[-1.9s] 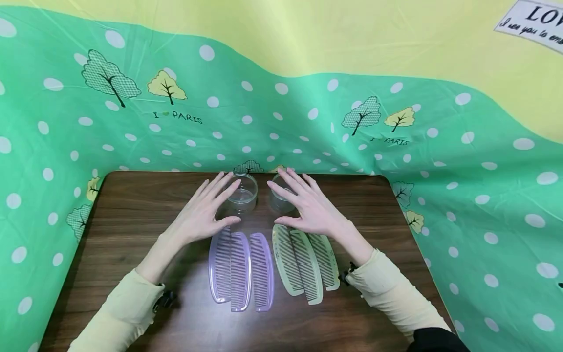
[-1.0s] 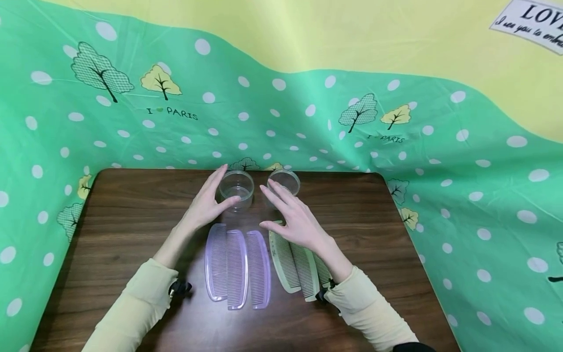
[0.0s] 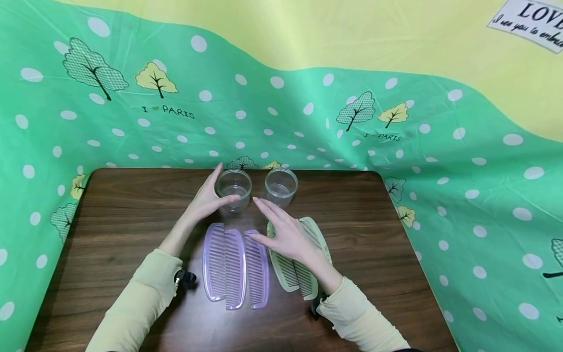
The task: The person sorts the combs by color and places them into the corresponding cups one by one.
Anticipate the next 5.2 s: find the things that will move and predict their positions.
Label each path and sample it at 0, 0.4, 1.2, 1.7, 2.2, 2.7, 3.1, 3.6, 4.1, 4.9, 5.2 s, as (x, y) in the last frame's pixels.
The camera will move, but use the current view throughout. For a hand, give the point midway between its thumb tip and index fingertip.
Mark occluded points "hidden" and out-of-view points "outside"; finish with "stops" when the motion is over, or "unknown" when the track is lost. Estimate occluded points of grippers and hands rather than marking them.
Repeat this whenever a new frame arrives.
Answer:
purple comb: (258, 269) (258, 269) (258, 269) (258, 269) (259, 271) (258, 271) (258, 271) (259, 270) (259, 271) (259, 259) (259, 255)
right hand: (260, 217) (259, 226) (255, 241) (258, 246) (258, 253) (260, 256) (261, 255) (262, 252) (265, 246) (268, 242) (269, 239)

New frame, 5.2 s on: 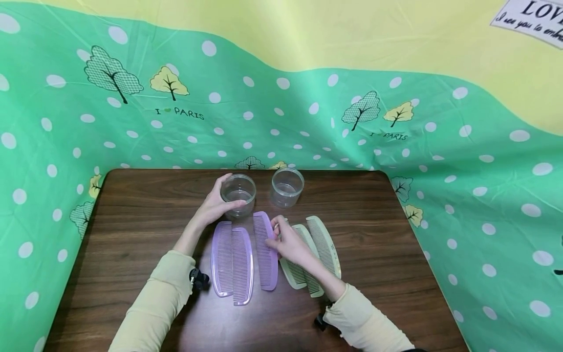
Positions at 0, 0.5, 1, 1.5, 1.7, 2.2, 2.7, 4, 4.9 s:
purple comb: (267, 250) (268, 237) (271, 211) (269, 188) (267, 176) (258, 161) (250, 159) (240, 176) (241, 186)
right hand: (276, 236) (279, 223) (284, 200) (283, 176) (280, 167) (273, 151) (265, 148) (251, 166) (254, 175)

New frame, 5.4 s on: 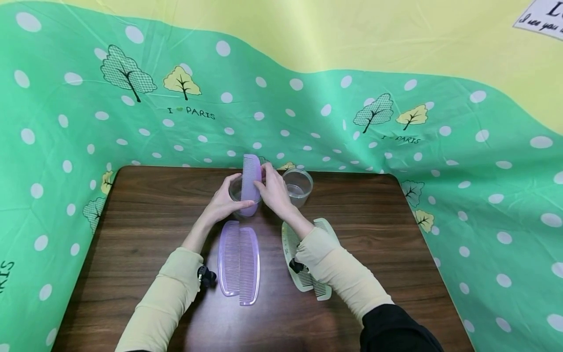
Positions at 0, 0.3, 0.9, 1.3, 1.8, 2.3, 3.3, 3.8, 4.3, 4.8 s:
right hand: (265, 175) (266, 175) (268, 176) (270, 176) (272, 186) (268, 200) (255, 236) (253, 247) stops

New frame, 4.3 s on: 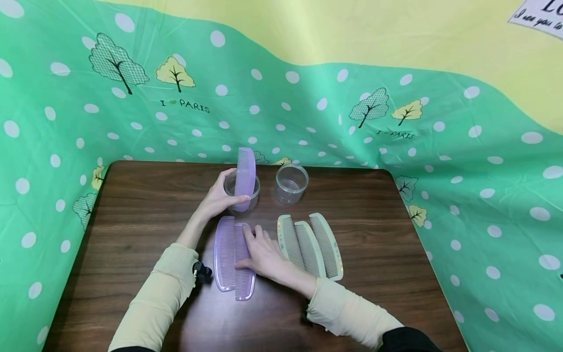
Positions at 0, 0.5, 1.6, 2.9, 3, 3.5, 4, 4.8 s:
purple comb: (245, 262) (245, 261) (247, 261) (249, 260) (250, 260) (252, 259) (257, 242) (263, 213)
right hand: (247, 247) (248, 246) (251, 246) (254, 241) (253, 240) (255, 241) (262, 224) (274, 201)

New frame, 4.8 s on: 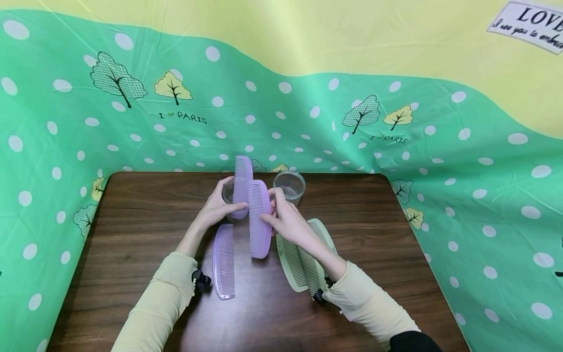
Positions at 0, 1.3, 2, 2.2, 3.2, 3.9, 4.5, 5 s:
purple comb: (260, 219) (252, 166) (243, 173) (242, 175) (236, 187) (240, 187) stops
right hand: (271, 207) (265, 156) (255, 162) (253, 164) (249, 178) (254, 177) (257, 173) (253, 180)

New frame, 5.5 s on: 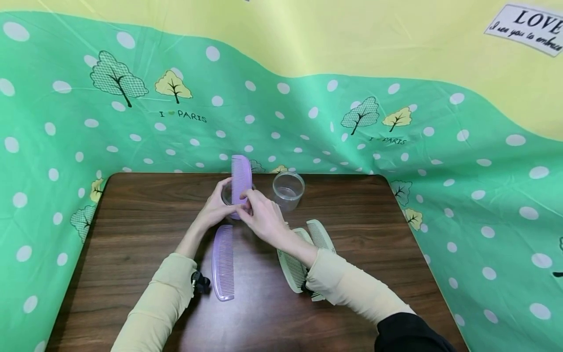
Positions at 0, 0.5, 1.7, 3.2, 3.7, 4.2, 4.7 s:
purple comb: (223, 262) (223, 262) (222, 261) (221, 259) (228, 256) (235, 259) (239, 262)
right hand: (247, 204) (235, 225) (230, 241) (228, 244) (232, 242) (241, 244) (244, 250)

